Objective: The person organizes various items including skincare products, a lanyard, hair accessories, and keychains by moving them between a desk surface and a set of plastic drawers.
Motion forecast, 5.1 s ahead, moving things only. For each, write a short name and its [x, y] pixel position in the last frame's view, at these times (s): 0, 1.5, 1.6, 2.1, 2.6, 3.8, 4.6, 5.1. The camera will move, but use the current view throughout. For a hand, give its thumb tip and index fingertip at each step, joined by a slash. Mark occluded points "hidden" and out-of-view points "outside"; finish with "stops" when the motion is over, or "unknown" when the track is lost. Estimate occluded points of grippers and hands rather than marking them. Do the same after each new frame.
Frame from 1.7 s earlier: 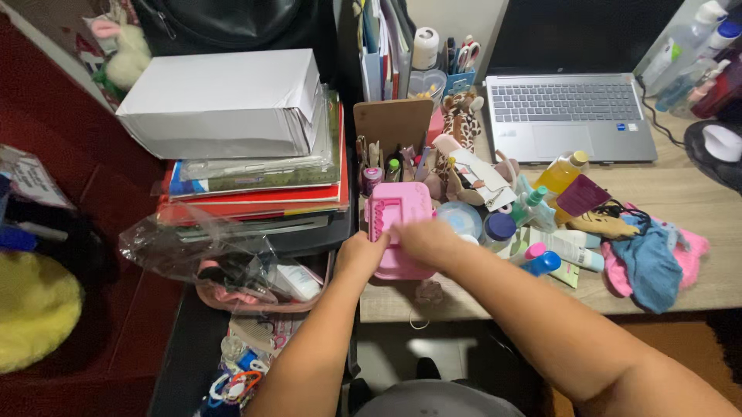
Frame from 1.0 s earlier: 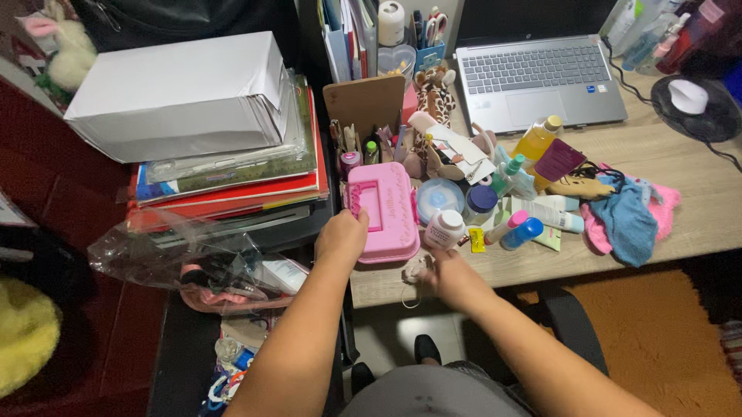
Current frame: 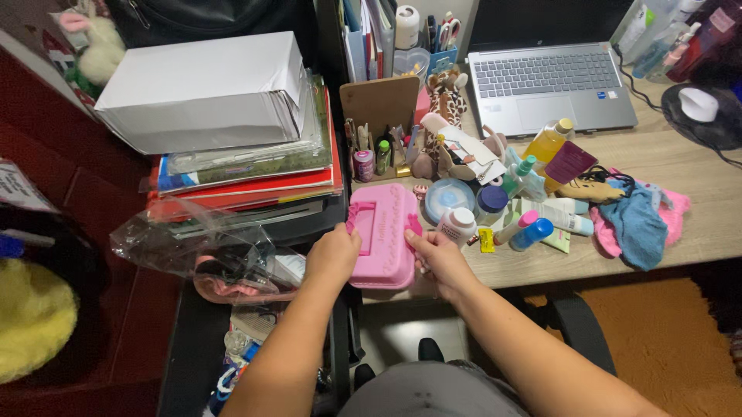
pink plastic box with crown latch: [381, 235] [399, 225] [399, 225] [399, 225] [399, 225] [395, 225] stops
purple cord bracelet: hidden hidden hidden [410, 202] [418, 185] [368, 141] [370, 153] [369, 159]
beige strap accessory with metal ring: [422, 265] hidden hidden hidden hidden [411, 179] [400, 200] [392, 213]
left hand: [356, 231]/[345, 237] [370, 162]/[382, 174] [401, 172]/[412, 188] [408, 224]/[400, 214] [418, 201]/[406, 206] [350, 161]/[342, 180] [354, 174]/[346, 191] [355, 182]/[348, 197]
right hand: [410, 233]/[412, 241] [403, 219]/[401, 211] [404, 215]/[403, 208] [427, 190]/[429, 190] [421, 184]/[418, 185] [416, 166]/[414, 171] [385, 215]/[384, 206] [398, 260]/[391, 260]

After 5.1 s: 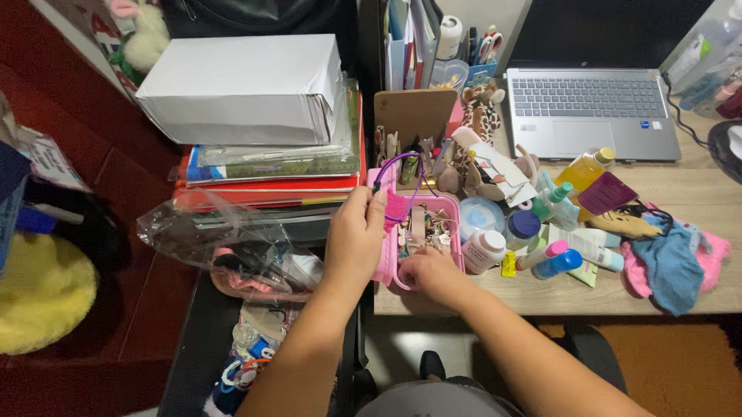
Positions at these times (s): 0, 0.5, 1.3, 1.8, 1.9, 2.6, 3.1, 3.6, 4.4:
pink plastic box with crown latch: [415, 235] [417, 244] [413, 238] [395, 227] stops
purple cord bracelet: [400, 174] [421, 207] [415, 250] [413, 258] stops
left hand: [382, 195]/[373, 208] [403, 210]/[393, 212] [373, 222]/[366, 206] [281, 296]/[279, 304] [277, 321]/[281, 321] [322, 333]/[319, 330] [355, 337]/[349, 333] [329, 358]/[329, 349] [226, 313]/[273, 313]
right hand: [413, 276]/[406, 274] [440, 186]/[432, 175] [416, 225]/[414, 219] [419, 181]/[418, 174] [392, 197]/[393, 191] [310, 344]/[300, 307] [431, 233]/[430, 225] [398, 253]/[383, 237] [297, 354]/[290, 353]

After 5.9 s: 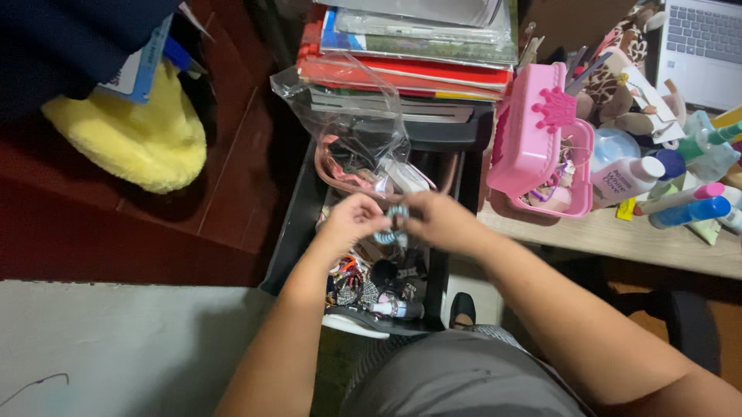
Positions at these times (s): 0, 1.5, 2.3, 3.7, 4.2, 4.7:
bunch of keychains with orange, white and blue rings: [348, 272] [348, 272] [339, 261] [351, 239] [363, 235] [413, 228]
left hand: [383, 219]/[379, 213] [327, 234]/[334, 223] [332, 256]/[333, 254] [354, 223]/[355, 229] [370, 192]/[383, 203] [396, 202]/[401, 175]
right hand: [400, 227]/[399, 220] [547, 123]/[544, 98] [356, 273]/[345, 250] [392, 228]/[390, 227] [382, 256]/[377, 192] [418, 212]/[415, 211]

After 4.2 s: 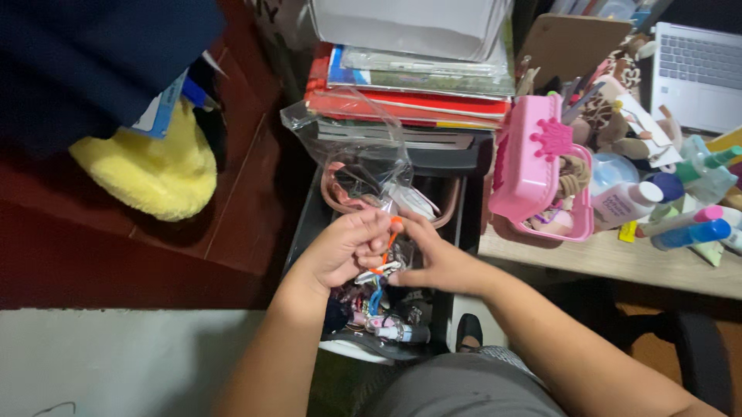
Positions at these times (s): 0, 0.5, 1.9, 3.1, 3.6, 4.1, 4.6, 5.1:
bunch of keychains with orange, white and blue rings: [383, 261] [424, 251] [663, 210] [540, 209] [560, 208] stops
left hand: [384, 220]/[397, 230] [410, 228]/[412, 202] [592, 211]/[607, 215] [532, 254]/[524, 243] [428, 275]/[439, 264] [355, 293]/[356, 286] [374, 271]/[375, 269] [378, 256]/[379, 245]
right hand: [398, 281]/[390, 219] [431, 237]/[428, 236] [703, 187]/[661, 187] [538, 235]/[521, 221] [569, 215]/[560, 207] [492, 286]/[476, 261] [434, 281]/[418, 255] [419, 232]/[413, 245]

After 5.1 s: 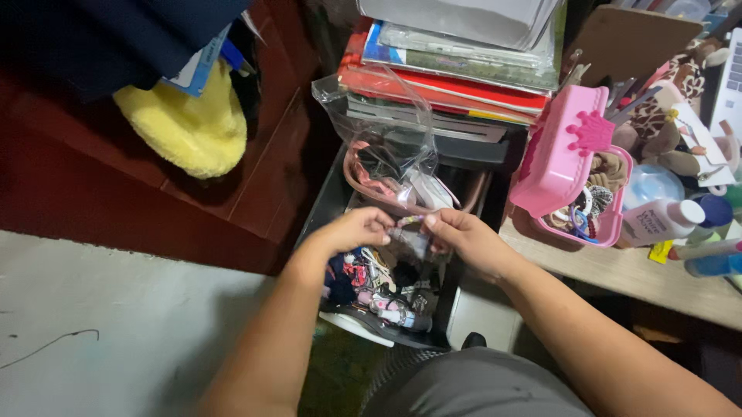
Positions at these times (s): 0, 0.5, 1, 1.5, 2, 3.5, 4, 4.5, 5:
small clear plastic packet: [409, 236] [410, 241] [396, 253] [400, 248] [410, 239] hidden hidden hidden hidden
small coral-pink hair clip: hidden [356, 284] [374, 260] [401, 227] [432, 211] hidden hidden hidden hidden
pink heart-shaped hair clip: hidden hidden hidden [383, 269] [383, 269] [408, 242] [435, 249] [419, 217] [428, 218]
small thin white stick: hidden hidden hidden hidden hidden hidden [415, 283] [388, 263] [332, 116]
left hand: [386, 242]/[389, 232] [349, 282]/[353, 278] [370, 263]/[376, 248] [393, 231]/[395, 218] [373, 235]/[383, 223] [412, 269]/[408, 260] [441, 273]/[450, 256] [396, 235]/[403, 247] [339, 74]/[347, 103]
right hand: [429, 222]/[422, 234] [433, 237]/[429, 242] [399, 261]/[390, 244] [413, 223]/[402, 229] [430, 224]/[430, 216] [573, 194]/[577, 170] [451, 258]/[434, 234] [436, 210]/[437, 210] [449, 213]/[446, 210]

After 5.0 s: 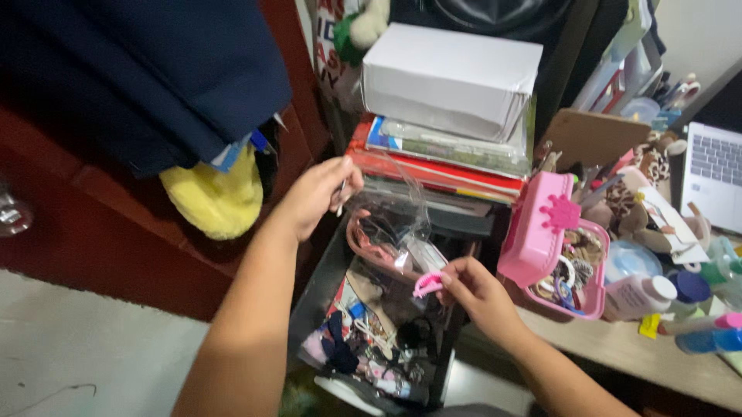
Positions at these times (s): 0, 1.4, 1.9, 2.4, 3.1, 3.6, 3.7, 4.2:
pink heart-shaped hair clip: [428, 284] [442, 284] [453, 283] [446, 261] [369, 158] [411, 236] stops
left hand: [347, 168]/[354, 188] [421, 219]/[422, 211] [447, 294]/[450, 277] [440, 269]/[441, 254] [377, 175]/[373, 169] [358, 238]/[352, 246] [367, 281]/[365, 284] [374, 319]/[370, 316]
right hand: [446, 279]/[444, 277] [463, 286]/[462, 282] [473, 291]/[472, 268] [483, 282]/[472, 268] [473, 297]/[465, 275] [456, 312]/[449, 298] [449, 317]/[441, 304] [455, 325]/[449, 312]

